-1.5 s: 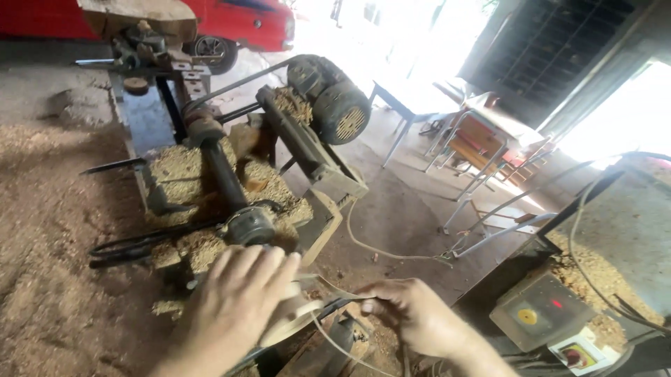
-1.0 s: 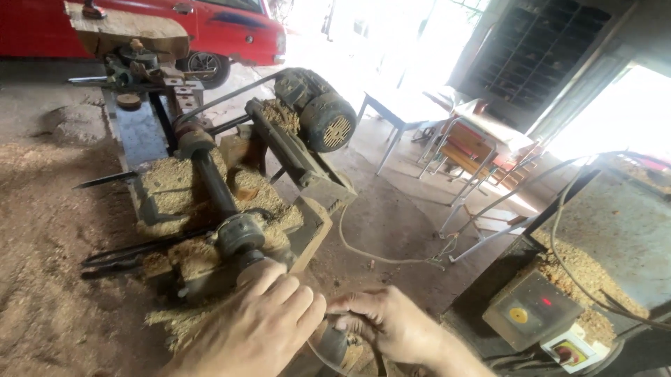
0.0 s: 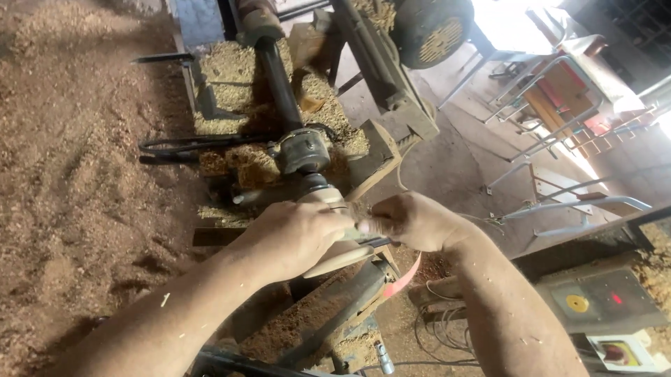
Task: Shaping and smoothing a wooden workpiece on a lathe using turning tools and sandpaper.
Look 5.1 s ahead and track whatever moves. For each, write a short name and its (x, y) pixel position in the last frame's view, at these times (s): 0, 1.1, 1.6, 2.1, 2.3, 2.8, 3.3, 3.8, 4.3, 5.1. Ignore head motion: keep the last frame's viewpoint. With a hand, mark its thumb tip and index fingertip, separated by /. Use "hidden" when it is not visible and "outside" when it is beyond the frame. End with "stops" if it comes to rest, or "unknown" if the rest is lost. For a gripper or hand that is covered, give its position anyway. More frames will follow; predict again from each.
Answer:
sandpaper strip with red abrasive side: (359, 217) (341, 232) (336, 230) (339, 237) (336, 229) (337, 223) (337, 220) (341, 211) (340, 201) (344, 213)
left hand: (336, 233)/(343, 238) (314, 237)/(297, 263) (309, 237)/(302, 263) (305, 240)/(302, 266) (301, 239)/(311, 257) (304, 227)/(331, 228) (306, 223)/(330, 220) (315, 223)/(333, 215) (306, 216)/(326, 208) (320, 229)/(331, 218)
right hand: (362, 228)/(377, 240) (333, 237)/(358, 240) (333, 229)/(356, 232) (334, 238)/(358, 239) (333, 228)/(355, 231) (350, 215)/(357, 219) (349, 214)/(352, 219) (338, 207)/(358, 219) (337, 203)/(352, 216) (342, 211)/(357, 219)

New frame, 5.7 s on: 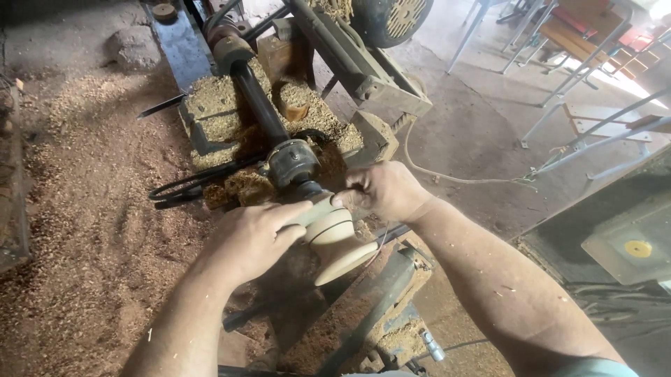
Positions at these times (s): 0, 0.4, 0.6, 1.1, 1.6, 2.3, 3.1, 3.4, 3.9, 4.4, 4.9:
sandpaper strip with red abrasive side: (326, 206) (312, 206) (311, 205) (308, 206) (306, 208) (297, 204) (296, 204) (306, 197) (301, 201) stops
left hand: (299, 229)/(313, 205) (281, 225)/(301, 206) (278, 225)/(301, 199) (279, 220)/(298, 200) (270, 217)/(295, 205) (266, 226)/(285, 210) (262, 226)/(282, 207) (271, 215)/(284, 188) (270, 220)/(287, 206) (280, 218)/(287, 200) (281, 219)/(284, 216)
right hand: (347, 199)/(350, 193) (328, 204)/(344, 198) (329, 201)/(344, 199) (326, 204)/(339, 200) (317, 198)/(323, 192) (300, 202)/(323, 198) (302, 199)/(322, 200) (314, 185)/(335, 185) (309, 195)/(329, 196) (310, 191)/(327, 193) (335, 194)/(331, 198)

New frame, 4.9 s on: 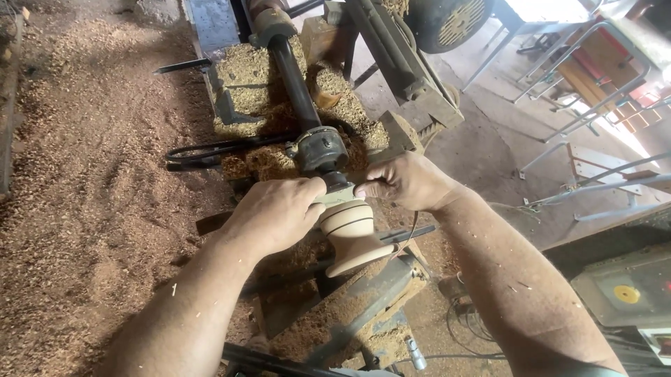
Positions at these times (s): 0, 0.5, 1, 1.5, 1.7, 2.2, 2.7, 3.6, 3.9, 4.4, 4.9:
sandpaper strip with red abrasive side: (342, 195) (340, 195) (340, 197) (355, 195) (356, 200) (356, 201) (359, 204) (374, 221) (368, 207) (371, 222) (372, 227)
left hand: (317, 207)/(319, 205) (313, 203)/(312, 203) (314, 203)/(315, 205) (326, 205)/(334, 188) (330, 210)/(337, 207) (331, 217)/(350, 209) (329, 220)/(354, 210) (345, 245)/(363, 229) (340, 228)/(352, 212) (346, 236)/(360, 228) (349, 235)/(364, 231)
right hand: (373, 192)/(367, 195) (367, 188)/(360, 192) (366, 194)/(368, 196) (371, 185)/(376, 192) (362, 193)/(379, 206) (352, 196)/(373, 203) (354, 200)/(375, 206) (370, 211)/(379, 212) (371, 199)/(377, 203) (370, 215)/(381, 213) (370, 221)/(380, 219)

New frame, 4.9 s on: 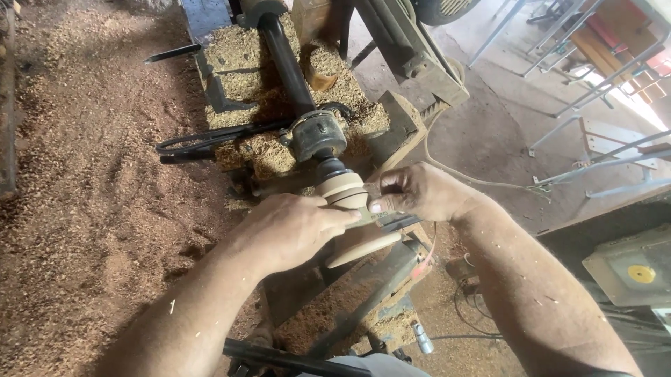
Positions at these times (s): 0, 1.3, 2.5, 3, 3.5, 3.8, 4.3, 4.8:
sandpaper strip with red abrasive side: (366, 215) (369, 226) (367, 223) (359, 210) (358, 212) (357, 210) (361, 213) (358, 196)
left hand: (341, 224)/(357, 219) (329, 241)/(354, 246) (325, 234)/(353, 234) (312, 219)/(342, 219) (321, 214)/(350, 219) (310, 222)/(335, 225) (318, 225)/(347, 227) (325, 215)/(343, 203)
right hand: (365, 208)/(376, 205) (370, 222)/(396, 218) (367, 221)/(389, 216) (370, 199)/(385, 208) (374, 200)/(386, 207) (367, 198)/(379, 203) (365, 205)/(382, 210) (361, 186)/(373, 199)

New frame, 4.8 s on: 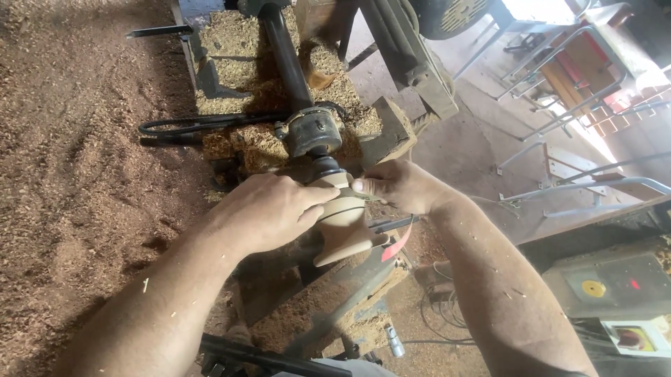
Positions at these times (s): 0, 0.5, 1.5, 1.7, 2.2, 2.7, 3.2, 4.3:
sandpaper strip with red abrasive side: (351, 193) (358, 209) (379, 222) (377, 234) (374, 232) (381, 241) (378, 249) (419, 250)
left hand: (320, 209)/(337, 198) (326, 231)/(343, 220) (342, 226)/(358, 219) (349, 255)/(361, 235) (348, 251)/(360, 231) (336, 253)/(374, 235) (336, 286)/(330, 277) (357, 277)/(385, 246)
right hand: (354, 183)/(363, 198) (364, 196)/(367, 203) (382, 210)/(408, 225) (376, 219)/(409, 235) (375, 220)/(394, 237) (392, 243)/(420, 243) (381, 249)/(409, 253) (430, 248)/(437, 244)

